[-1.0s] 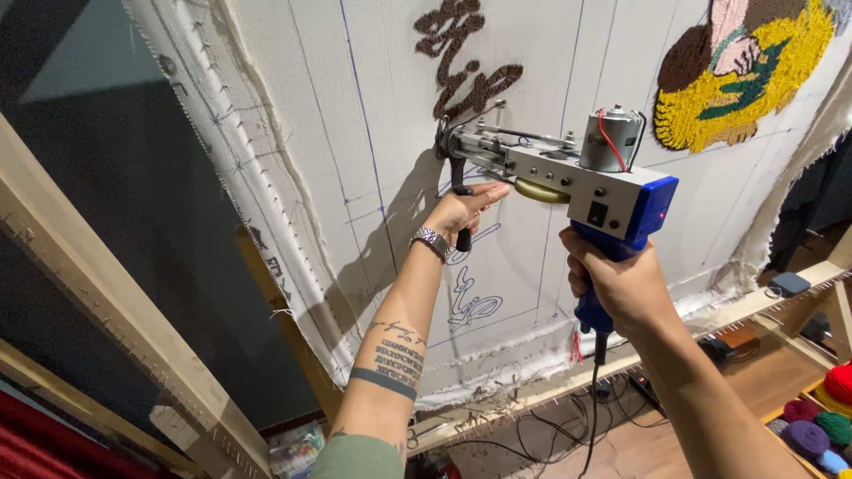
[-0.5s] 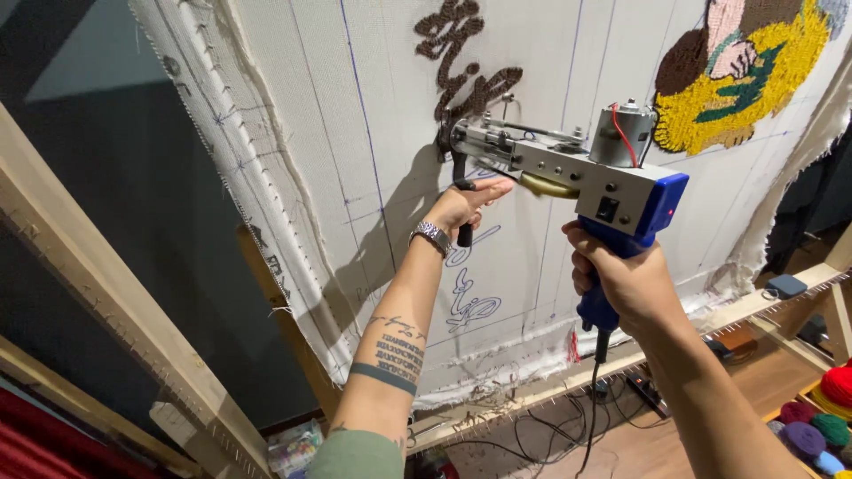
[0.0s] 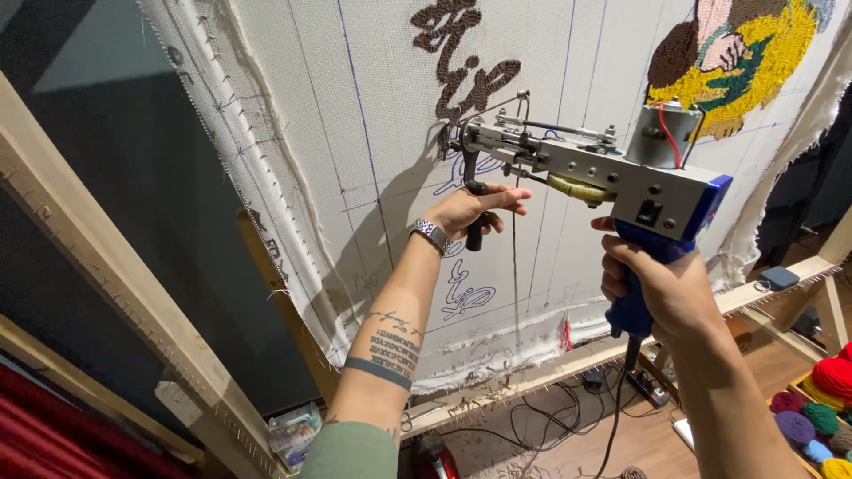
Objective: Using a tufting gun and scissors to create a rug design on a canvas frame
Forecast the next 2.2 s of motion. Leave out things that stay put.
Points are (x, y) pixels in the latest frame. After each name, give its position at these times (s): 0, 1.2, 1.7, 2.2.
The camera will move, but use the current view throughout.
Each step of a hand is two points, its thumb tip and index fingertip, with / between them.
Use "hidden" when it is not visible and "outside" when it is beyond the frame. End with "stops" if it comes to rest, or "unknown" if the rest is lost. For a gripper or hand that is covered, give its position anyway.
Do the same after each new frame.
blue and silver tufting gun: (628, 184) (608, 185) (569, 175) (566, 169)
left hand: (517, 196)/(528, 196) (522, 206)/(519, 204) (504, 179)/(499, 177) (503, 173)/(499, 168)
right hand: (609, 245)/(594, 224) (585, 238)/(581, 229) (545, 222)/(545, 226) (544, 212)/(547, 222)

